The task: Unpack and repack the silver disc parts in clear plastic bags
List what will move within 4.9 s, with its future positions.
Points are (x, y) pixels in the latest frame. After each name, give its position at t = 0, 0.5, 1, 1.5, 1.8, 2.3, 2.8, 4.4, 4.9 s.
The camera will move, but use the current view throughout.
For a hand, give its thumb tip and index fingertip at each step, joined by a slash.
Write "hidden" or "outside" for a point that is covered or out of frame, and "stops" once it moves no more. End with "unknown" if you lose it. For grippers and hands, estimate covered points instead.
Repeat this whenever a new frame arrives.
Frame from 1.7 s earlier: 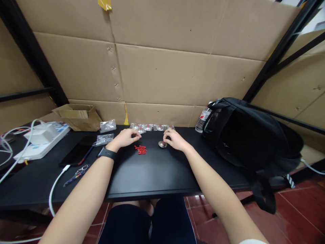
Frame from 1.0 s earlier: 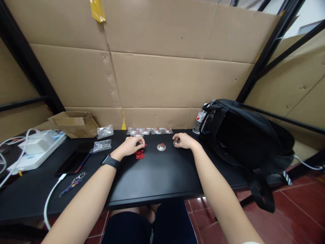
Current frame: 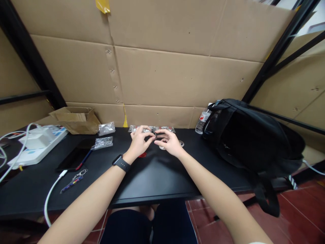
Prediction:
silver disc with red peg: (162, 147) (162, 147) (162, 147) (162, 147) (162, 147) (162, 145) (158, 141) (157, 143) (171, 132)
silver disc: (156, 138) (156, 137) (157, 137) (157, 146) (154, 148) (155, 145) (156, 141) (156, 143) (170, 132)
clear plastic bag: (104, 142) (104, 142) (104, 142) (104, 142) (104, 142) (104, 142) (104, 142) (107, 141) (159, 140)
small red peg: (154, 138) (155, 137) (156, 137) (157, 144) (154, 145) (153, 143) (154, 141) (153, 143) hidden
left hand: (154, 137)/(155, 138) (154, 137)/(155, 138) (156, 138)/(155, 138) (157, 147)/(156, 147) (155, 145)/(154, 146) (154, 143)/(154, 145) (155, 141)/(155, 141) (107, 139)/(107, 132) (158, 146)/(160, 148)
right hand: (155, 142)/(156, 133) (157, 141)/(159, 134) (157, 137)/(157, 139) (159, 142)/(158, 144) (162, 144)/(161, 140) (164, 144)/(163, 145) (159, 141)/(159, 141) (156, 151)/(156, 141) (166, 136)/(168, 129)

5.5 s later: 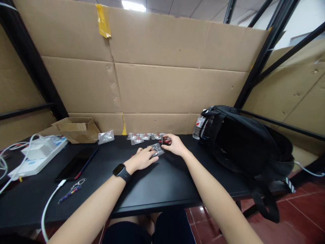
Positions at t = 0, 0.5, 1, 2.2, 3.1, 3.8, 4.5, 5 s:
silver disc with red peg: (164, 140) (165, 150) (165, 150) (160, 150) (156, 147) (156, 149) (155, 151) (152, 144)
silver disc: (163, 140) (165, 150) (164, 150) (159, 150) hidden hidden hidden hidden
clear plastic bag: (156, 149) (156, 148) (155, 148) (158, 151) (156, 146) (156, 149) (154, 151) (152, 144)
left hand: (158, 157)/(160, 155) (158, 162)/(161, 159) (156, 164)/(163, 159) (155, 165)/(161, 162) (150, 149)/(149, 147) (151, 154)/(154, 151) (150, 150)/(151, 148) (148, 150)/(150, 147)
right hand: (162, 146)/(162, 138) (166, 159)/(164, 153) (162, 158)/(163, 153) (159, 148)/(159, 146) (162, 149)/(161, 146) (161, 153)/(158, 150) (158, 156)/(157, 147) (158, 148)/(155, 147)

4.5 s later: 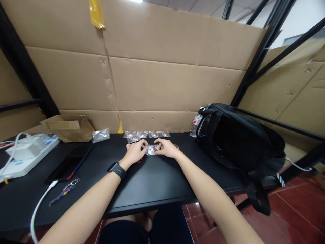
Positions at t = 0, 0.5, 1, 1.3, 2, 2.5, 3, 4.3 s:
silver disc with red peg: (152, 149) (148, 142) (147, 139) stops
silver disc: hidden (174, 147) (174, 147) (173, 148) (163, 144) (151, 141) (149, 142) (154, 150)
clear plastic bag: (151, 150) (148, 142) (147, 139) stops
small red peg: hidden hidden hidden hidden (139, 148) (149, 142) (149, 142) (154, 147)
left hand: (147, 148)/(148, 146) (145, 148)/(147, 145) (136, 152)/(134, 153) (131, 158)/(133, 153) (139, 148)/(139, 148) (148, 143)/(149, 145) (148, 142)/(148, 142) (152, 151)/(153, 147)
right hand: (155, 155)/(154, 145) (155, 146)/(152, 145) (168, 150)/(168, 140) (173, 152)/(171, 146) (163, 150)/(160, 143) (150, 149)/(151, 137) (150, 150)/(153, 139) (153, 146)/(154, 147)

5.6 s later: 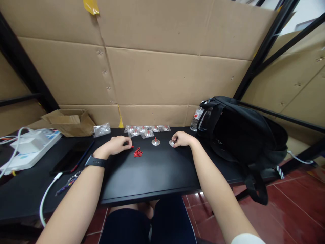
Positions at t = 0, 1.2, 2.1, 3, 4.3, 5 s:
silver disc: (156, 142) hidden hidden hidden (151, 138) (157, 133)
silver disc: (173, 143) (150, 138) (152, 139) (152, 142) (150, 138) (156, 133)
small red peg: (133, 147) (149, 137) (151, 139) (151, 143) (148, 138) (153, 133)
left hand: (131, 147)/(130, 148) (148, 137)/(149, 138) (150, 139)/(151, 136) (152, 146)/(152, 145) (149, 138)/(148, 138) (108, 129)/(107, 124)
right hand: (174, 148)/(172, 142) (149, 144)/(149, 134) (154, 142)/(155, 144) (153, 142)/(153, 143) (151, 137)/(154, 138) (158, 133)/(156, 128)

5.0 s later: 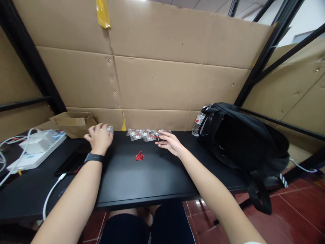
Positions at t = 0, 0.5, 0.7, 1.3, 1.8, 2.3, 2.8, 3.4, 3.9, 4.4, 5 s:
silver disc: (159, 137) (162, 134) (166, 133) (170, 131) (166, 141) (168, 148) (162, 149) (160, 146) (158, 146) (156, 142) (156, 146)
silver disc: (158, 137) (161, 134) (165, 133) (169, 131) (165, 141) (167, 148) (161, 150) (159, 147) hidden hidden hidden
clear plastic bag: (108, 130) (130, 130) (154, 140) (164, 148) (162, 149) (158, 146) (157, 145) (158, 148) (158, 149) (156, 143) (155, 146)
small red peg: hidden hidden hidden (172, 131) (168, 141) (169, 149) (164, 148) (160, 145) hidden hidden hidden
small red peg: (155, 137) (159, 134) (163, 133) hidden hidden hidden hidden hidden hidden hidden hidden
left hand: (112, 131)/(111, 126) (129, 132)/(129, 133) (151, 146)/(150, 150) (159, 155)/(158, 156) (159, 157)/(163, 157) (158, 161)/(163, 156) (156, 162)/(162, 157) (154, 162)/(162, 158) (149, 155)/(157, 150) (150, 146)/(149, 148) (153, 152)/(153, 146)
right hand: (160, 137)/(158, 132) (162, 135)/(163, 128) (165, 134)/(165, 127) (168, 134)/(167, 127) (166, 147)/(164, 139) (167, 158)/(168, 153) (164, 155)/(163, 150) (159, 150)/(162, 143) (162, 146)/(160, 143) (162, 147)/(163, 147) (161, 150)/(157, 146)

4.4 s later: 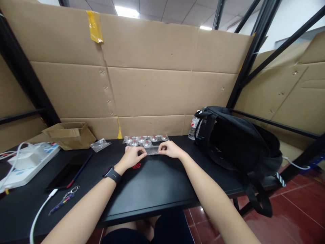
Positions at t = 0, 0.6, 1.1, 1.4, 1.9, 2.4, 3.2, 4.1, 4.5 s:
silver disc: (153, 149) (152, 153) (153, 153) (152, 155) (158, 144) (158, 144) hidden hidden hidden
silver disc: hidden hidden hidden hidden hidden (171, 152) (161, 148) (148, 147) (149, 147)
clear plastic bag: (152, 150) (151, 153) (152, 154) (151, 156) (157, 144) (157, 144) (157, 144) hidden hidden
small red peg: hidden hidden (154, 153) (156, 150) (158, 147) (159, 144) hidden hidden hidden
small red peg: hidden hidden hidden hidden hidden (135, 159) (143, 150) (147, 147) (148, 147)
left hand: (147, 153)/(146, 155) (150, 159)/(150, 153) (148, 151)/(147, 157) (149, 153)/(146, 157) (137, 155)/(136, 157) (136, 156)/(134, 159) (143, 150)/(143, 149) (146, 147)/(146, 148) (147, 147)/(147, 147)
right hand: (159, 153)/(159, 153) (158, 157)/(154, 152) (157, 148)/(154, 146) (154, 161)/(151, 157) (161, 148)/(157, 148) (174, 158)/(171, 151) (162, 155)/(159, 147) (148, 153)/(149, 145) (149, 151)/(150, 148)

